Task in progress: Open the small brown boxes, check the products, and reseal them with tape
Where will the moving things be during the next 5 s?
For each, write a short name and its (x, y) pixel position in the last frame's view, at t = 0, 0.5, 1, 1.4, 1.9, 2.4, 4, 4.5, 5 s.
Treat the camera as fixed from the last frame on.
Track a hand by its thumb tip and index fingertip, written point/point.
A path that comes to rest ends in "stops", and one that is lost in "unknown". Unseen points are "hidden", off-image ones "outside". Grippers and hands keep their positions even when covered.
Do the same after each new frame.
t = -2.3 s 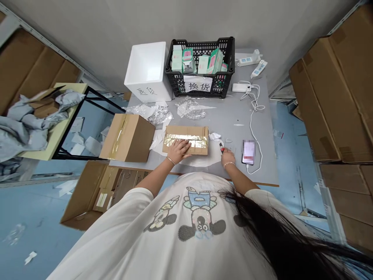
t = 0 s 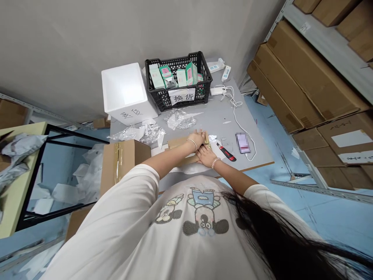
small brown box with white label: (186, 149) (189, 149) (192, 150) (190, 146) (193, 147) (189, 157) (187, 156) (194, 152) (196, 153)

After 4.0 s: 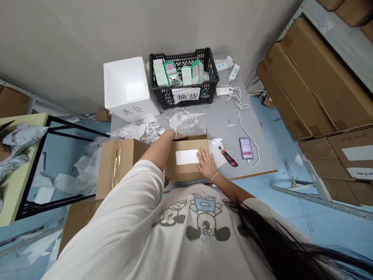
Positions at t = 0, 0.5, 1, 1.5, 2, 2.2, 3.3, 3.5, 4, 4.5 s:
small brown box with white label: (188, 159) (196, 160) (200, 164) (204, 164) (200, 162) (198, 163) (144, 136) (111, 146) (74, 189) (68, 180)
crumpled white paper scraps: (217, 142) (217, 142) (217, 142) (217, 142) (217, 142) (217, 142) (217, 142) (215, 143) (172, 158) hidden
left hand: (187, 134)/(181, 136) (183, 140)/(179, 136) (184, 145)/(185, 145) (186, 142)/(182, 137) (192, 144)/(187, 136) (194, 148)/(191, 140) (145, 167)/(138, 161) (121, 188)/(110, 183) outside/(55, 270) outside
right hand: (198, 165)/(197, 153) (210, 156)/(218, 142) (196, 134)/(196, 133) unknown

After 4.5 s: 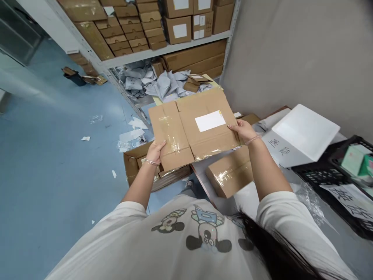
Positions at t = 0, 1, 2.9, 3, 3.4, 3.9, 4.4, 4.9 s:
small brown box with white label: (195, 128) (201, 139) stops
brown box sealed with shiny tape: (231, 173) (231, 173) (231, 173) (231, 173) (232, 170) (250, 176) (314, 266) (300, 260)
crumpled white paper scraps: hidden hidden (280, 182) (282, 167) (281, 164) hidden hidden hidden
left hand: (167, 143)/(166, 140) (188, 141)/(189, 141) (276, 182)/(281, 176) (277, 171)/(283, 163) (231, 153)/(225, 151) (247, 167)/(242, 168) (311, 251)/(299, 241) unknown
right hand: (227, 126)/(228, 126) (228, 135)/(228, 132) (277, 181)/(281, 178) (280, 171)/(286, 168) unknown

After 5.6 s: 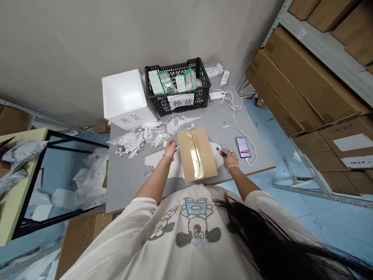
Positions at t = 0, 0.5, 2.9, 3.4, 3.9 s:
brown box sealed with shiny tape: (196, 155) (194, 154) (196, 152) (185, 150) (201, 145)
red and black utility knife: (224, 156) hidden (243, 174) stops
left hand: (176, 141)/(174, 140) (187, 138)/(183, 132) (174, 155)/(176, 156) (178, 152)/(177, 145) (204, 160)/(200, 147)

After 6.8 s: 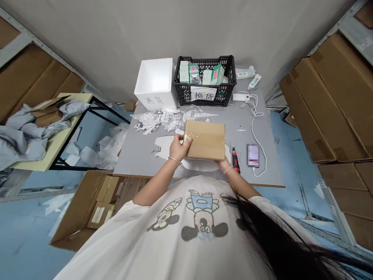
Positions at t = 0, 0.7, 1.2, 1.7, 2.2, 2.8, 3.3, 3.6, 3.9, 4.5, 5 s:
brown box sealed with shiny tape: (205, 141) (215, 138) (220, 138) (200, 144) (199, 145) (200, 145) stops
red and black utility knife: (235, 160) (235, 160) (235, 160) (235, 160) (240, 156) (246, 154) (240, 141) (243, 143) (242, 145) (241, 158) (242, 156)
left hand: (190, 140)/(184, 139) (190, 137)/(193, 136) (194, 143)/(194, 145) (178, 148)/(177, 148) (177, 149)/(178, 148) (202, 155)/(201, 142) (208, 161)/(206, 144) stops
right hand: (217, 147)/(213, 145) (220, 141)/(221, 136) unknown

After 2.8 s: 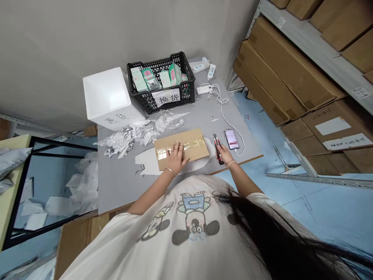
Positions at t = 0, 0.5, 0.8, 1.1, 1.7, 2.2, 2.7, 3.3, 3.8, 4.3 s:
brown box sealed with shiny tape: (181, 149) (181, 149) (181, 149) (181, 149) (182, 148) (183, 147) (183, 147) (183, 147) (184, 148) (190, 146)
red and black utility knife: (219, 150) (209, 143) (211, 144) (211, 146) (216, 155) (215, 155) (216, 153) (220, 159) (214, 169) (197, 140)
left hand: (186, 158)/(181, 145) (194, 160)/(187, 145) stops
right hand: (216, 146)/(216, 149) (208, 137)/(208, 142) (207, 139)/(208, 143) (209, 142)/(211, 146) (215, 150)/(216, 154) (213, 149)/(214, 154) (214, 149)/(215, 154) (219, 155)/(219, 158) (214, 153)/(211, 157) (208, 125)/(207, 133)

